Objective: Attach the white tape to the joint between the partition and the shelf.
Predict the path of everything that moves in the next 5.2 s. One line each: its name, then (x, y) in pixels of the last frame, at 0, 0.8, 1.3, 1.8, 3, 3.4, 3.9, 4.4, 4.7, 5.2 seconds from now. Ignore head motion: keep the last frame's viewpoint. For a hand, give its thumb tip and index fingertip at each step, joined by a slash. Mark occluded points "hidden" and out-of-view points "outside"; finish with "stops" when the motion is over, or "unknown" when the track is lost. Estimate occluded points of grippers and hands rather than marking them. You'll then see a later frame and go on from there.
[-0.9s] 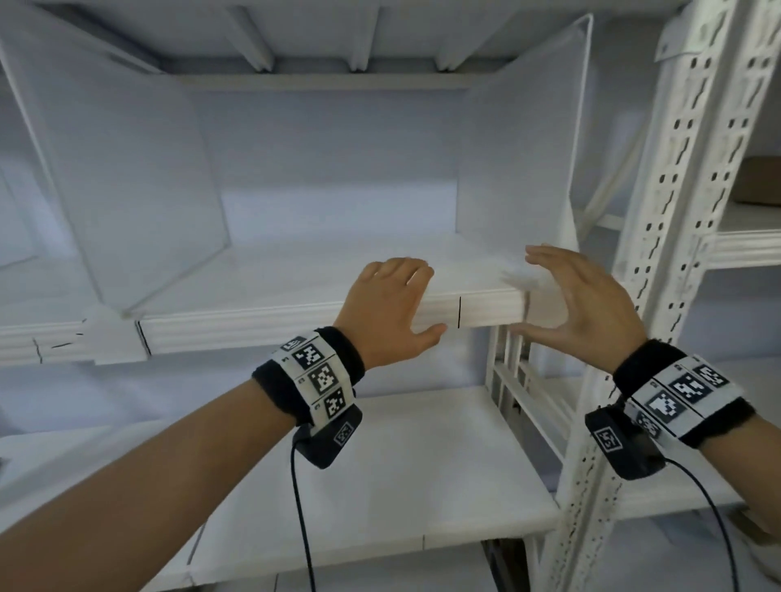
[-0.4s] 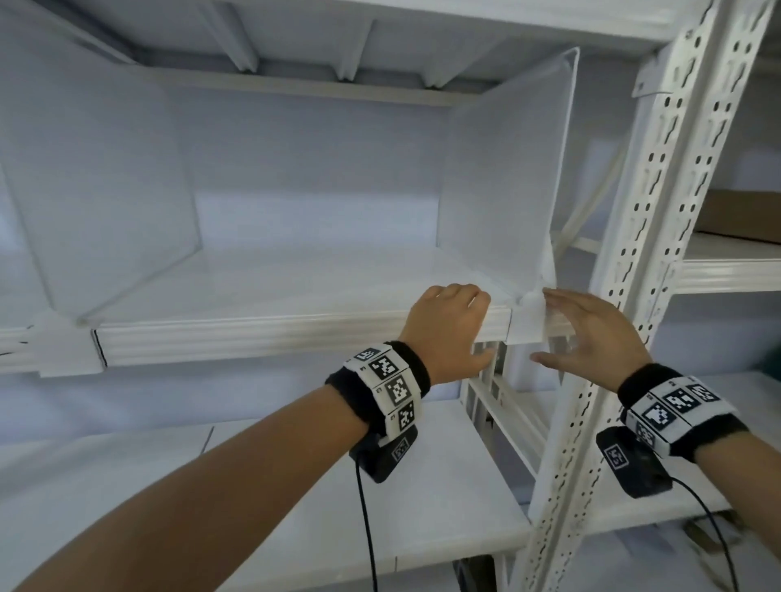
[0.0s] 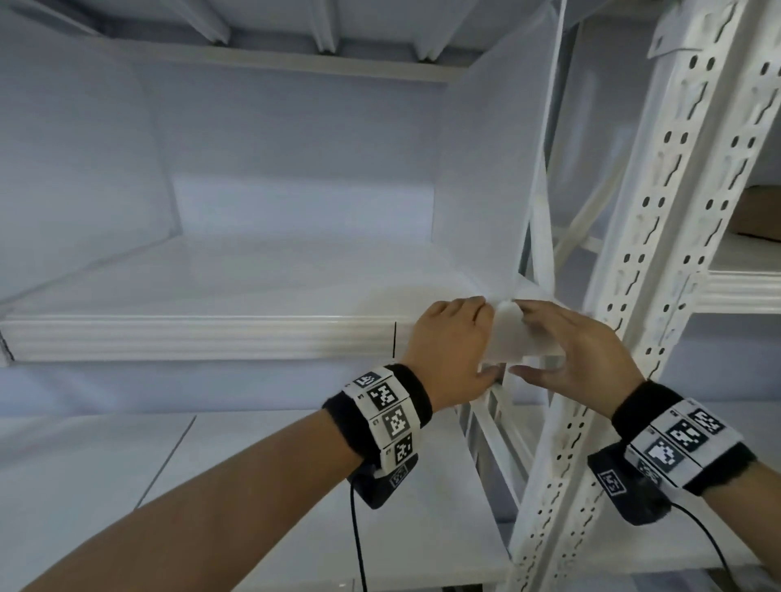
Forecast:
white partition panel with front clip: (498, 177) (507, 187) (496, 208) (485, 215) (402, 232) (371, 236) (363, 240) stops
left hand: (493, 369)/(485, 316) (480, 368)/(473, 324) (480, 366)/(475, 323) (471, 374)/(471, 328) (384, 360)/(382, 322) (354, 359)/(350, 321) (345, 363)/(340, 327) (358, 370)/(346, 319) stops
right hand: (512, 378)/(514, 313) (504, 376)/(519, 314) (503, 373)/(522, 314) (507, 372)/(519, 314) (412, 372)/(423, 315) (383, 372)/(392, 317) (372, 375)/(385, 317) (377, 362)/(387, 322) stops

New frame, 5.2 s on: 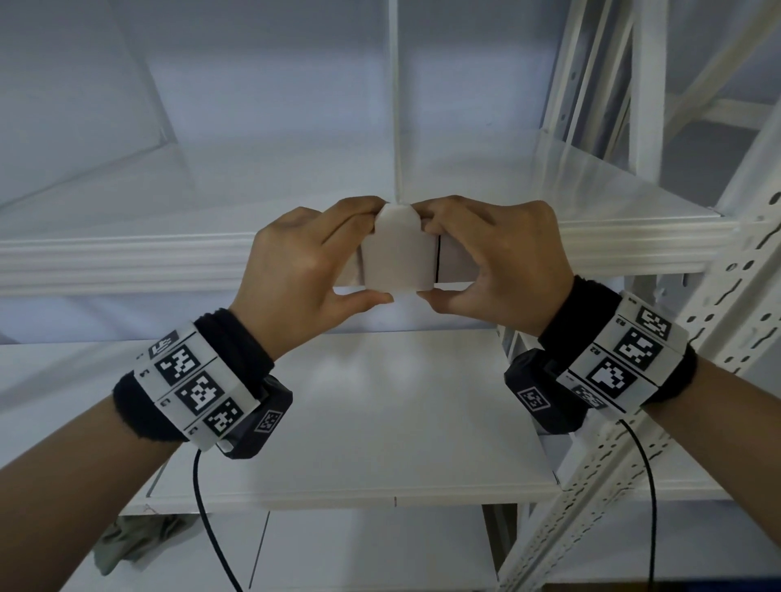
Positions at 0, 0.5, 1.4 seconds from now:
white partition panel with front clip: (395, 116) (394, 101) (358, 4)
left hand: (397, 294)/(373, 227) (396, 291)/(375, 225) (174, 313)/(172, 239)
right hand: (418, 287)/(427, 234) (416, 289)/(428, 233) (407, 303)/(434, 235)

